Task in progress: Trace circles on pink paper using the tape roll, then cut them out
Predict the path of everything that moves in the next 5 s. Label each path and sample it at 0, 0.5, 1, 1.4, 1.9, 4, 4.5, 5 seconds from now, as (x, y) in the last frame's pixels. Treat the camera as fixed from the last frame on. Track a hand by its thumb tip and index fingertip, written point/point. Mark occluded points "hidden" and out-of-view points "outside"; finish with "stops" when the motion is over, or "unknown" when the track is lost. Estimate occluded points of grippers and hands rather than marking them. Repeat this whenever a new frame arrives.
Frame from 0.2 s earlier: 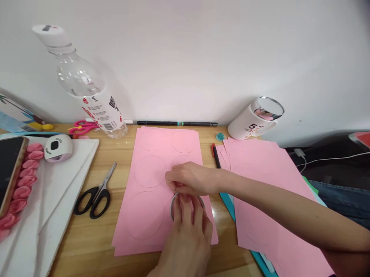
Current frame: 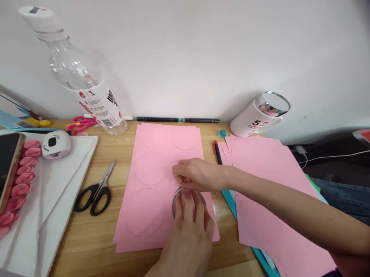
thin tape roll: (189, 203) (189, 203) (193, 216) (195, 208) (205, 157) (94, 173) stops
black-handled scissors: (98, 192) (98, 192) (98, 192) (98, 192) (98, 192) (98, 192) (98, 192) (100, 222)
stack of pink paper sheets: (273, 199) (273, 199) (273, 199) (273, 199) (273, 199) (280, 203) (358, 243) (328, 265)
left hand: (207, 234)/(204, 209) (183, 229)/(196, 220) (192, 236)/(194, 250) (190, 240)/(194, 242) (155, 206)/(149, 189) (97, 202)/(112, 178) (94, 202)/(112, 186) (101, 211)/(109, 185)
right hand: (185, 182)/(186, 185) (215, 184)/(209, 183) (216, 152)/(209, 153) (206, 194)/(204, 204) (213, 157)/(208, 162) (301, 212)/(316, 204) outside outside/(365, 240)

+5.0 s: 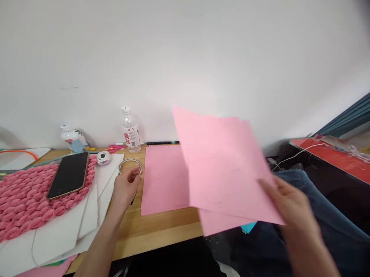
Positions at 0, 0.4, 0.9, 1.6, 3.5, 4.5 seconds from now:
black-handled scissors: (134, 192) (130, 194) (135, 192) (179, 188) (194, 159) (190, 159)
stack of pink paper sheets: (227, 171) (173, 184) stops
left hand: (139, 176)/(141, 168) (135, 180)/(137, 172) (138, 179)/(141, 172) (177, 169)/(176, 171) unknown
right hand: (263, 183)/(262, 176) (203, 188)/(202, 181) (211, 191)/(210, 178) (184, 185)/(181, 183) (189, 153)/(191, 156) (185, 156)/(186, 160)

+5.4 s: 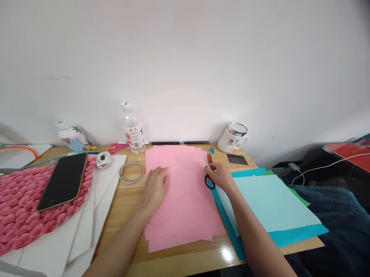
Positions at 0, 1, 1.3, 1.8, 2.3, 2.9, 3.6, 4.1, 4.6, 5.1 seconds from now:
black-handled scissors: (209, 177) (209, 178) (208, 177) (209, 176) (210, 178) (220, 167) (222, 167) (218, 168) (215, 161) (212, 160)
pink sheet with traced circles: (179, 193) (179, 193) (179, 193) (179, 193) (179, 193) (189, 166) (193, 155) (216, 123) (167, 139) (172, 132)
left hand: (164, 176)/(169, 169) (86, 162)/(55, 164) (92, 162)/(57, 162) (149, 169)/(146, 159) (169, 189)/(165, 172) (167, 171)/(165, 167) (176, 176)/(179, 162) (222, 140)/(216, 130) (171, 151)/(169, 150) unknown
right hand: (205, 168)/(208, 173) (207, 170)/(208, 172) (205, 169)/(207, 171) (205, 167)/(206, 170) (200, 170)/(204, 168) (220, 154)/(221, 154) (225, 153)/(227, 155) (220, 154)/(220, 156) (216, 154)/(217, 151) (216, 152)/(214, 148)

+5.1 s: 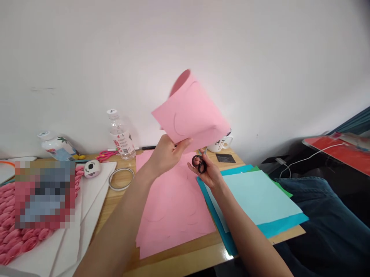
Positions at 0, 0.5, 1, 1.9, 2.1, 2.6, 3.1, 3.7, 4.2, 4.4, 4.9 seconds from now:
black-handled scissors: (199, 162) (197, 160) (190, 170) (186, 171) (185, 173) (186, 173) stops
pink sheet with traced circles: (156, 137) (161, 130) (153, 121) (158, 136) (158, 140) (157, 144) (158, 148) (157, 150) stops
right hand: (202, 153)/(201, 150) (201, 158)/(199, 151) (185, 171)/(185, 162) (177, 173)/(177, 166) (175, 174)/(178, 171) (175, 175)/(181, 172) (175, 175)/(188, 174) stops

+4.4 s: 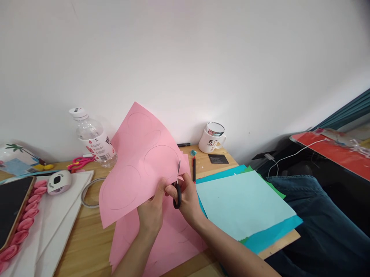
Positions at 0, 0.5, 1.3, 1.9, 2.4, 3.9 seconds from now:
left hand: (167, 179)/(163, 189) (168, 179)/(161, 182) (168, 180)/(158, 175) (167, 179)/(161, 179) (168, 179)/(162, 179) (167, 179)/(159, 172)

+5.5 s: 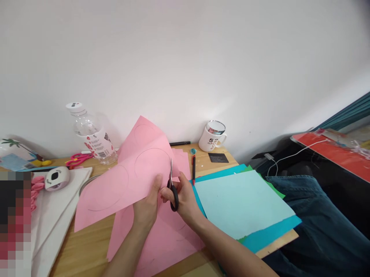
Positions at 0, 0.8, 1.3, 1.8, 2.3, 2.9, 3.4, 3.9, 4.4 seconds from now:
black-handled scissors: (172, 187) (175, 187) (175, 187) (175, 186) (173, 187) (172, 188) (169, 196) (180, 201) (178, 205)
pink sheet with traced circles: (131, 169) (131, 170) (131, 171) (130, 170) (128, 170) (124, 172) (121, 171) (134, 180) (145, 172)
left hand: (159, 176)/(157, 179) (163, 178)/(154, 167) (162, 178)/(161, 179) (163, 178)/(158, 183) (162, 178)/(156, 185) (162, 177)/(158, 181) (149, 171)/(148, 173) (161, 183)/(169, 199) (165, 176)/(172, 184)
right hand: (159, 190)/(173, 184) (159, 193)/(174, 182) (160, 192)/(172, 181) (159, 191)/(171, 181) (159, 191)/(167, 179) (159, 191)/(167, 181) (168, 203)/(161, 195) (207, 201)/(169, 199) (205, 205)/(169, 206)

